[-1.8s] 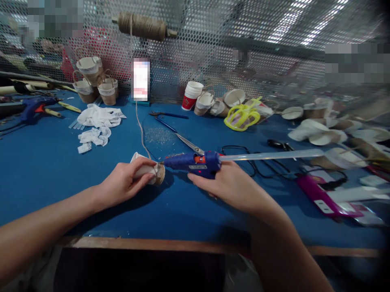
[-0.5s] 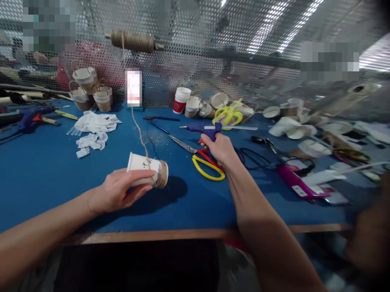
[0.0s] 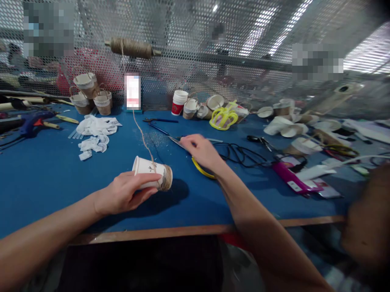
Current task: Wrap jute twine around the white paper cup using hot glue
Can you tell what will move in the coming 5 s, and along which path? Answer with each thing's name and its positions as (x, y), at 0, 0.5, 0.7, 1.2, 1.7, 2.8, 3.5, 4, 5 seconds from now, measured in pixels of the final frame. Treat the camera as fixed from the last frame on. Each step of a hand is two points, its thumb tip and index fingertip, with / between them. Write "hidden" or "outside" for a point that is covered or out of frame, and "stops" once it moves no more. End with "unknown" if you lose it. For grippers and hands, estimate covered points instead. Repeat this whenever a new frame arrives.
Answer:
white paper cup: (152, 174) (152, 176) (155, 179) (155, 180) (155, 179) (147, 167) (146, 163) (146, 162) (150, 167)
jute twine strand: (143, 140) (179, 137) (176, 137) (169, 141) (167, 141) (145, 139) (145, 139) (145, 139) (144, 135)
left hand: (154, 187)/(160, 178) (154, 174)/(156, 165) (156, 177)/(159, 168) (154, 185)/(161, 179) (156, 190)/(164, 185) (148, 168)/(148, 155) (149, 169)/(151, 157) (149, 171)/(153, 159) (151, 168)/(159, 160)
right hand: (181, 139)/(179, 145) (168, 150)/(169, 152) (166, 152)/(166, 153) (161, 157)/(161, 160) (160, 160)/(160, 164) (168, 146)/(167, 159) (157, 166)/(164, 169) (157, 168)/(165, 170) (165, 154)/(156, 155)

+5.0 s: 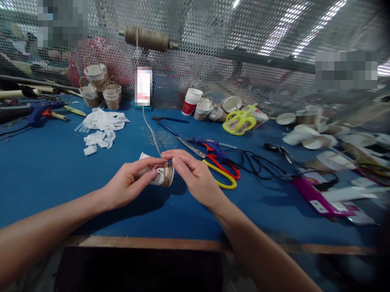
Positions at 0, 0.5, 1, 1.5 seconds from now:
blue hot glue gun: (210, 147) (208, 146) (207, 145) (213, 133)
right hand: (174, 158)/(164, 158) (194, 140)/(189, 143) (209, 148)/(212, 152) (203, 145)/(206, 148)

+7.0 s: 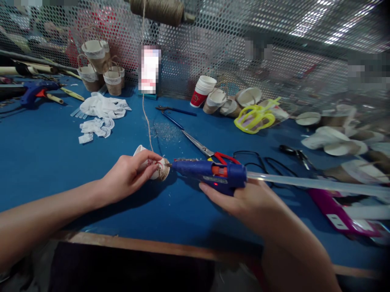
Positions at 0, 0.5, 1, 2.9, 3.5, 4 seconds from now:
blue hot glue gun: hidden (211, 177) (210, 178) hidden (209, 167) (211, 175)

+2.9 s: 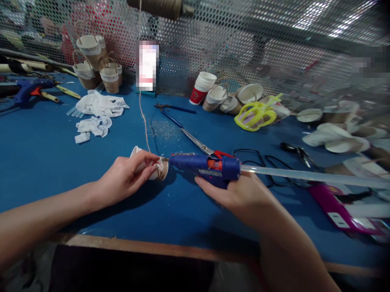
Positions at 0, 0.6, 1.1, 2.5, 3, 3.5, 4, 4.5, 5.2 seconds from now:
white paper cup: (151, 165) (150, 165) (150, 164) (158, 184) (157, 182) (158, 186) (157, 187) (157, 186) (156, 184)
blue hot glue gun: hidden (208, 166) (209, 174) (220, 142) stops
jute twine strand: (145, 125) (145, 125) (145, 125) (145, 125) (184, 123) (179, 127) (181, 127) (173, 131) (166, 128)
left hand: (152, 166)/(158, 160) (153, 167)/(159, 160) (153, 162)/(156, 158) (159, 192)/(171, 186) (159, 179)/(165, 167) (161, 182)/(166, 172) (160, 183)/(166, 173) (155, 191)/(167, 190) (152, 198)/(167, 197)

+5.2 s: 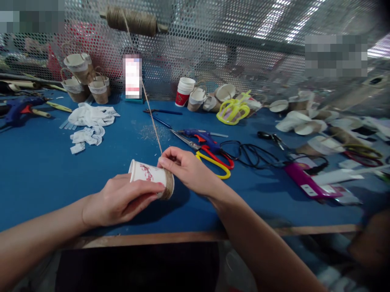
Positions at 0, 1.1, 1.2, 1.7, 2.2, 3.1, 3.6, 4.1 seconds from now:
white paper cup: (152, 179) (146, 177) (146, 177) (147, 176) (147, 176) (155, 215) (149, 177) (150, 174)
blue hot glue gun: (203, 137) (203, 137) (203, 137) (203, 137) (203, 137) (203, 137) (203, 137) (206, 119)
jute twine strand: (155, 130) (152, 130) (152, 130) (150, 129) (147, 128) (146, 130) (162, 139) (162, 139)
spool of jute twine: (132, 21) (132, 21) (132, 21) (132, 21) (132, 21) outside (130, 22) (130, 22)
left hand: (150, 192)/(162, 189) (155, 168)/(151, 164) (155, 170)/(151, 165) (155, 175)/(152, 169) (155, 179)/(151, 171) (157, 216)/(158, 193) (156, 181)/(154, 169) (155, 180)/(162, 169)
right hand: (158, 159)/(160, 165) (157, 160)/(161, 166) (157, 161)/(161, 166) (155, 160)/(158, 163) (153, 134)/(152, 143) (153, 191)/(152, 195) (205, 135)/(204, 136) (204, 133)/(206, 131)

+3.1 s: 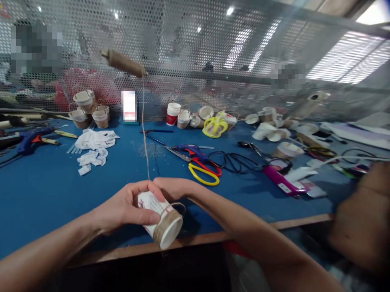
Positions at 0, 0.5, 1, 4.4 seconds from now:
white paper cup: (160, 219) (151, 190) (151, 187) (145, 180)
blue hot glue gun: (195, 151) (192, 151) (191, 138) (187, 181)
jute twine strand: (146, 150) (159, 156) stops
left hand: (161, 218)/(160, 201) (157, 192)/(154, 183) (156, 192)/(161, 182) (150, 177)/(151, 172)
right hand: (155, 203)/(154, 208) (195, 150)/(193, 151) (192, 148)/(193, 147) (193, 182)/(184, 190)

